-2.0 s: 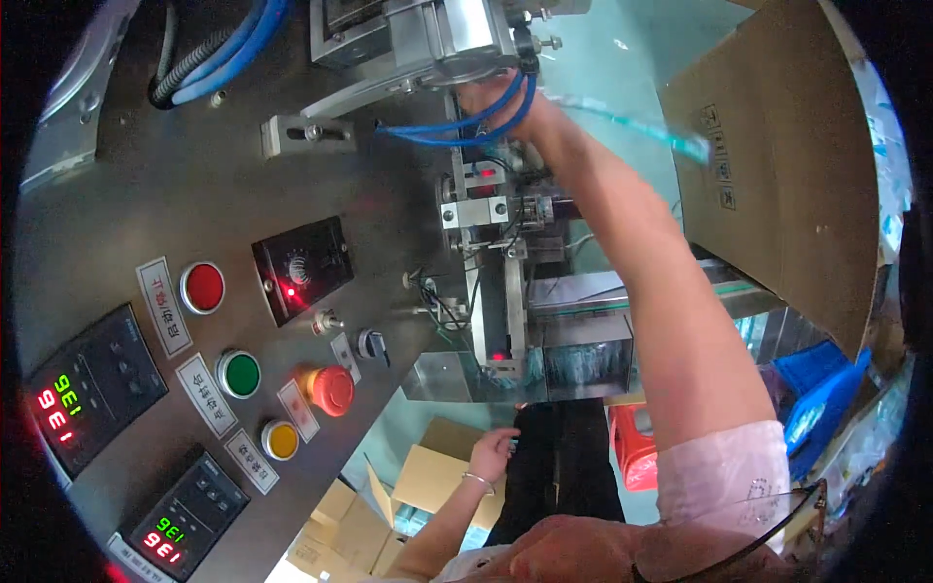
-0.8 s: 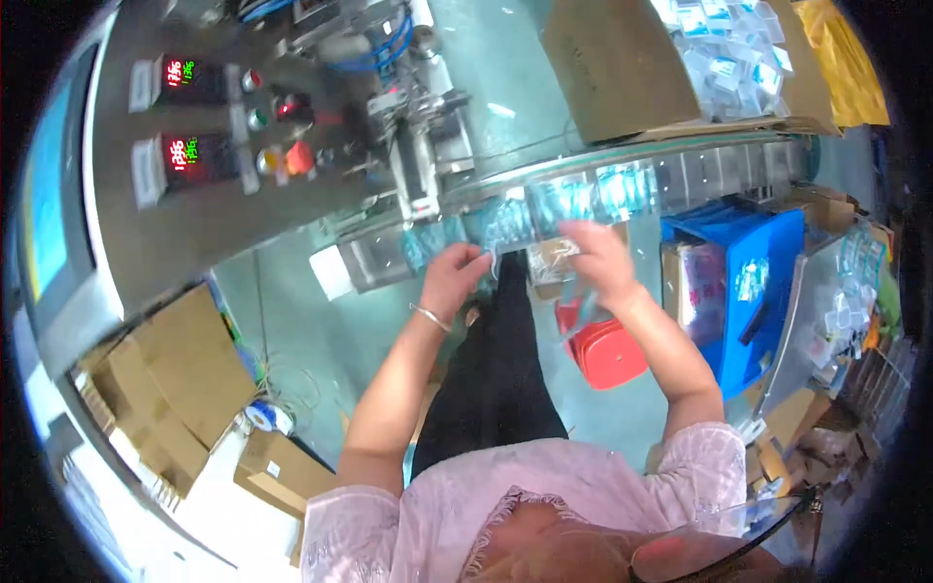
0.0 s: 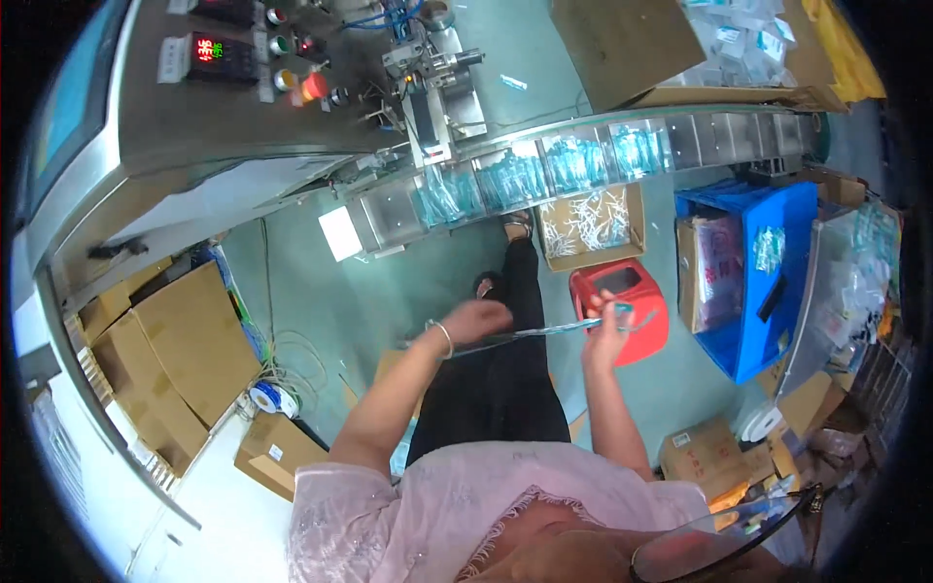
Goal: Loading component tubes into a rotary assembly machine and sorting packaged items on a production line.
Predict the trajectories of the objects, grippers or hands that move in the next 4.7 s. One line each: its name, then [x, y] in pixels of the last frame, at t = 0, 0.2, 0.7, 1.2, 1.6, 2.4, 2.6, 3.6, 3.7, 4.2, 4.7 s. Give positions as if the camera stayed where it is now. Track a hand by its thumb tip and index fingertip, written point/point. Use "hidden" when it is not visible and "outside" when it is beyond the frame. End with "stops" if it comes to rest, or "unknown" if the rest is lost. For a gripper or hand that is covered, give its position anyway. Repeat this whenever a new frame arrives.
teal plastic film strip: [561, 328] [563, 345] [541, 372] [794, 105] hidden hidden hidden hidden hidden hidden hidden
left hand: [511, 321]/[502, 323] [509, 355]/[507, 362] [518, 382]/[528, 330] [625, 228]/[605, 200] [620, 131]/[605, 126] [612, 307]/[597, 310] [499, 341]/[494, 340] [180, 486]/[179, 479] [168, 471]/[163, 466] [171, 458]/[165, 456] [155, 448]/[153, 446]
right hand: [619, 303]/[622, 298] [597, 326]/[600, 318] [525, 397]/[525, 375] [784, 110]/[769, 106] unknown

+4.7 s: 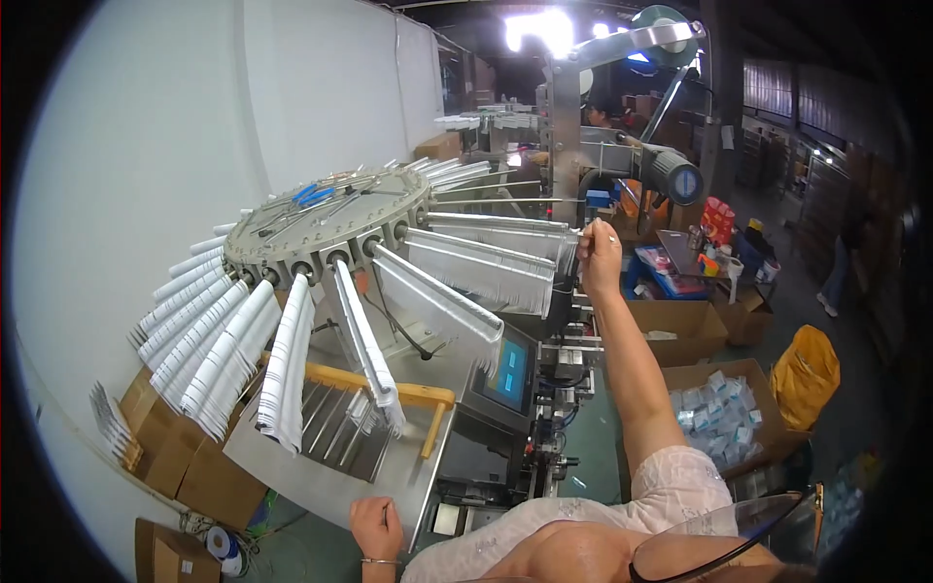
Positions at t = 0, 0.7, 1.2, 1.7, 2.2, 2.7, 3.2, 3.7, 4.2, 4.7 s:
thin metal rod: [507, 222] [517, 232] [522, 235] [526, 234] [526, 233] [540, 235] [638, 258] [568, 478] [527, 495] [437, 535]
small bunch of white sachets: [567, 251] [580, 263] [586, 266] [590, 268] [589, 266] [605, 269] [676, 285] [634, 469] [529, 507] [450, 547]
left hand: [393, 506]/[391, 504] [400, 502]/[399, 501] [403, 504]/[401, 503] [403, 504]/[402, 503] [402, 504]/[400, 503] [406, 502]/[405, 502] [404, 501]/[404, 501] [484, 515]/[490, 494] [518, 510]/[527, 479] [422, 490]/[433, 477]
right hand: [602, 217]/[591, 234] [621, 232]/[608, 249] [629, 234]/[616, 251] [634, 234]/[621, 249] [631, 235]/[619, 249] [641, 234]/[631, 246] [721, 257]/[709, 270] [672, 438]/[662, 458] [576, 538]/[582, 522] outside

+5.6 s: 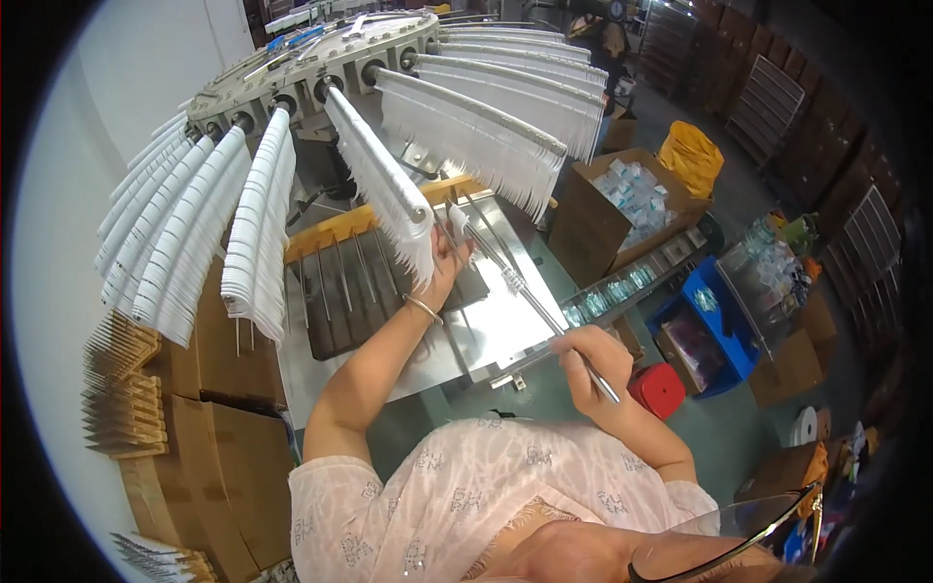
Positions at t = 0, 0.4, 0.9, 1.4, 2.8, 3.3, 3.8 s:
thin metal rod: [534, 302] [515, 301] [563, 334] [625, 314] [546, 46] [509, 28] [495, 31]
small bunch of white sachets: [513, 278] [489, 267] [559, 344] [635, 323] [564, 63] [531, 43] [506, 42]
thicker bunch of white sachets: [456, 223] [454, 215] [539, 318] [630, 328] [569, 54] [538, 35] [515, 32]
left hand: [458, 231]/[456, 218] [462, 229]/[456, 206] [496, 342]/[507, 306] [583, 325]/[580, 338] [531, 245]/[524, 241] [501, 306]/[497, 303] [502, 306]/[498, 303]
right hand: [572, 350]/[566, 344] [535, 343]/[536, 332] [588, 366]/[578, 360] [676, 294]/[661, 300] [601, 51]/[592, 52] [561, 24]/[550, 28] [534, 21]/[525, 26]

